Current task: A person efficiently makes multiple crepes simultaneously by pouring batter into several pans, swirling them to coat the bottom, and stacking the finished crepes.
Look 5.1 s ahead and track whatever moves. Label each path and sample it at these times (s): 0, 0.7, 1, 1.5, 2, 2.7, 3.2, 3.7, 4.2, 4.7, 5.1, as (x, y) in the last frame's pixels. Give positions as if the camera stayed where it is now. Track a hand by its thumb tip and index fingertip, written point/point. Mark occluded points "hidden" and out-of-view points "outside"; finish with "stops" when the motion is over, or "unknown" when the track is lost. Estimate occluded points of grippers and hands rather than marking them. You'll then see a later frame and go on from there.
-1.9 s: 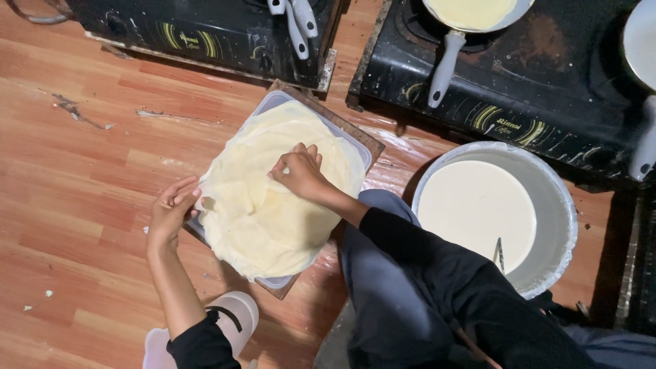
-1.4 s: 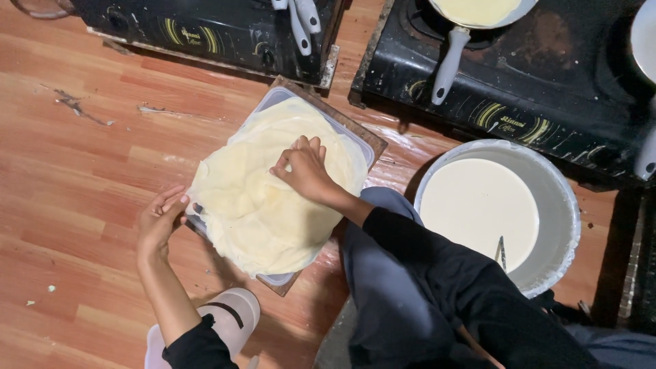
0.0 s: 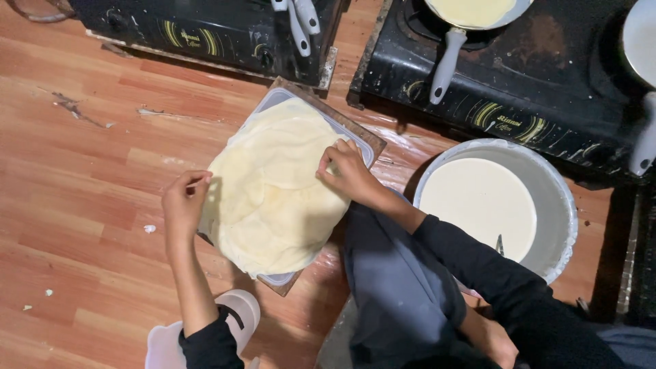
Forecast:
grey frying pan: (477, 11) (477, 11) outside (387, 55) (230, 194) outside outside outside outside stops
long metal ladle: (499, 246) (499, 246) (499, 246) (499, 246) (499, 246) (499, 246) (499, 246) (499, 246) (499, 246) (499, 246) (603, 300)
thin pale crepe: (273, 193) (274, 212) (274, 212) (274, 212) (274, 212) hidden hidden hidden hidden hidden hidden
thin pale crepe: (472, 9) (472, 9) outside (382, 59) (345, 125) (311, 185) stops
left hand: (208, 182)/(209, 176) (386, 243)/(390, 237) (386, 226)/(385, 230) (394, 248)/(396, 247) (416, 278)/(415, 275) (413, 284)/(414, 281) (411, 278)/(415, 271) (406, 267)/(411, 261) (407, 262)/(410, 258) (578, 141)/(572, 156) (650, 126)/(639, 132)
right hand: (319, 177)/(325, 170) (449, 99)/(434, 109) (432, 45)/(426, 55) (436, 159)/(438, 170) (368, 224)/(368, 214) (419, 127)/(415, 128) (439, 65)/(437, 75) (440, 58)/(437, 68) (493, 198)/(506, 193) (493, 307)/(521, 318) (519, 295)/(521, 294)

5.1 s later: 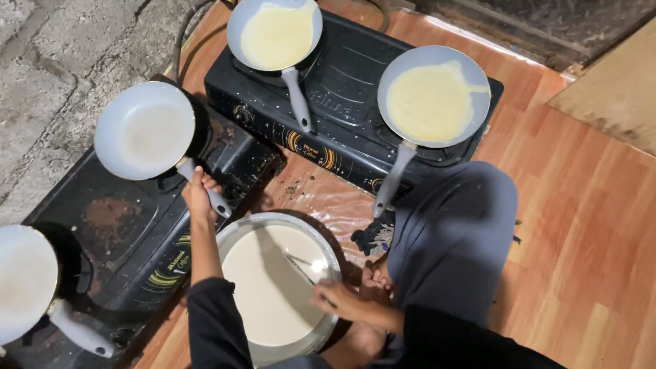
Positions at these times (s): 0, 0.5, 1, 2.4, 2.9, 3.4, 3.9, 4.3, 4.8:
grey frying pan: (145, 130) (157, 270) (173, 334) (229, 307) (208, 283) (191, 303) (200, 311) (200, 303) (202, 296)
long metal ladle: (310, 280) (301, 265) (288, 296) (240, 312) (224, 322) (251, 328) (258, 337) (266, 320) (261, 333)
left hand: (198, 170)/(203, 175) (225, 340)/(235, 354) outside (285, 368)/outside (283, 347)/(289, 355) (258, 368)/outside outside outside (274, 362)/outside
right hand: (319, 302)/(319, 300) (301, 261)/(299, 266) (302, 304)/(305, 307) (272, 320)/(270, 329) (262, 337)/(271, 336) (286, 330)/(279, 331) (288, 342)/(285, 345) (300, 326)/(295, 325) (306, 353)/(306, 342)

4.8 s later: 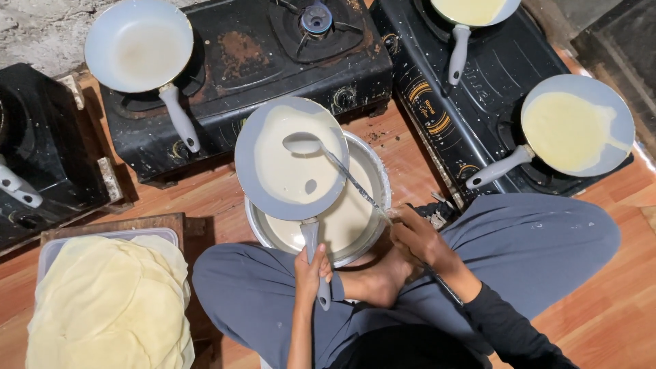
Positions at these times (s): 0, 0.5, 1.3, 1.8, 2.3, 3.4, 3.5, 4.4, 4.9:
grey frying pan: (292, 158) (285, 158) (288, 174) (286, 161) (293, 153) (308, 164) (314, 150) (310, 110) (298, 113)
long metal ladle: (369, 199) (357, 214) (361, 224) (360, 221) (367, 222) (415, 200) (414, 200) (407, 210) (396, 211)
left hand: (322, 242)/(321, 256) (312, 239)/(313, 256) (306, 239)/(307, 255) (308, 241)/(311, 256) (315, 239)/(316, 254) (326, 258)/(325, 264) (334, 255)/(332, 259) (347, 241)/(345, 242) (333, 237)/(338, 240)
right hand: (390, 238)/(388, 234) (377, 261)/(388, 254) (375, 256)/(380, 255) (377, 257)/(381, 253) (381, 256)/(388, 255) (433, 223)/(427, 231) (434, 222)/(427, 231) (422, 227)/(416, 231) (412, 229)/(405, 232)

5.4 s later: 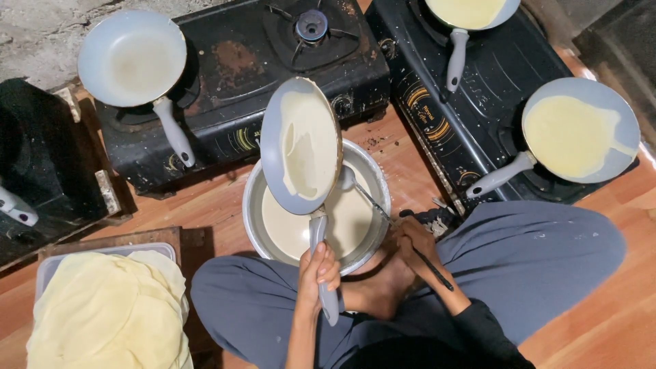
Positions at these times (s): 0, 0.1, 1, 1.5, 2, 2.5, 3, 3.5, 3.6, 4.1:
grey frying pan: (132, 58) (132, 58) (132, 58) (132, 58) (132, 58) (132, 58) (125, 55) (214, 152) (233, 171) (266, 199)
grey frying pan: (300, 146) (300, 150) (303, 190) (302, 41) (313, 4) (304, 19) stops
long metal ladle: (387, 217) (387, 217) (385, 220) (386, 225) (388, 222) (382, 216) (366, 209) (359, 208) (361, 213) (372, 221)
left hand: (320, 245)/(326, 255) (319, 245)/(324, 254) (305, 260)/(307, 274) (334, 128)/(332, 144) (340, 65)/(343, 78) (314, 68)/(302, 77) (164, 119)/(173, 126) (260, 244)/(259, 258) (272, 262)/(273, 268) (287, 286)/(284, 283)
right hand: (406, 238)/(397, 238) (406, 238)/(397, 238) (398, 235)/(392, 240) (395, 238)/(393, 244) (400, 235)/(396, 239) (395, 230)/(391, 234) (381, 222)/(380, 230) (364, 233)/(360, 228) (368, 232)/(363, 230) (381, 223)/(374, 228)

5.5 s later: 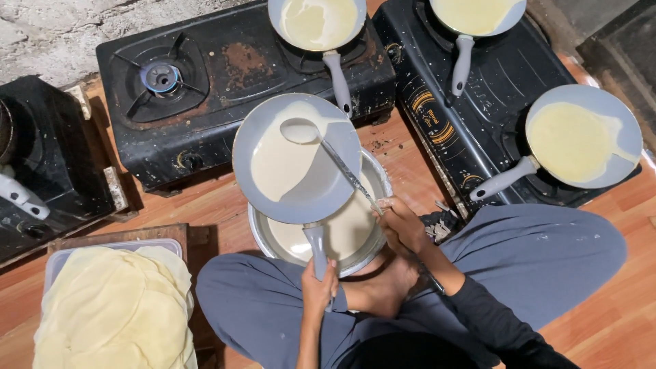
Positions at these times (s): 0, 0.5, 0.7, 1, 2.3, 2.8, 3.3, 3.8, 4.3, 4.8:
grey frying pan: (297, 158) (279, 165) (282, 169) (293, 180) (315, 155) (302, 140) (273, 125) (267, 153) (282, 179) (300, 206)
long metal ladle: (364, 193) (358, 214) (361, 218) (373, 212) (389, 185) (399, 192) (431, 191) (427, 193) (432, 199) (421, 209)
left hand: (334, 263)/(333, 263) (310, 261)/(310, 262) (308, 262)/(308, 261) (310, 265)/(311, 268) (343, 268)/(341, 270) (343, 261)/(338, 262) (327, 245)/(323, 256) (294, 266)/(285, 265) (287, 285)/(280, 278) (298, 294)/(297, 301)
right hand: (382, 220)/(382, 229) (379, 242)/(379, 244) (384, 243)/(379, 244) (390, 241)/(381, 232) (409, 220)/(401, 210) (445, 242)/(439, 254) (481, 224)/(477, 251) (466, 226)/(466, 233) (460, 223)/(458, 231) (445, 224)/(441, 233)

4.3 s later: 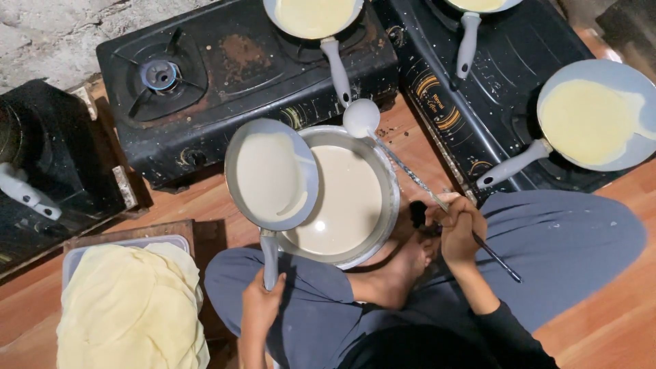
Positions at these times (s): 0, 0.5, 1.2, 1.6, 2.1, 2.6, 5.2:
grey frying pan: (272, 174) (292, 200) (312, 196) (318, 165) (296, 119) (159, 56) (222, 61)
long metal ladle: (425, 189) (417, 199) (414, 199) (415, 202) (408, 206) (403, 213) (388, 237)
left hand: (283, 279)/(276, 272) (294, 287)/(294, 294) (299, 288)/(299, 294) (312, 285)/(312, 285) (320, 276)/(314, 273) (220, 133)/(217, 141) unknown
right hand: (456, 213)/(452, 221) (443, 213)/(437, 222) (440, 215)/(433, 222) (437, 214)/(431, 222) (432, 219)/(423, 224) (426, 222)/(422, 231) (378, 243)/(384, 244)

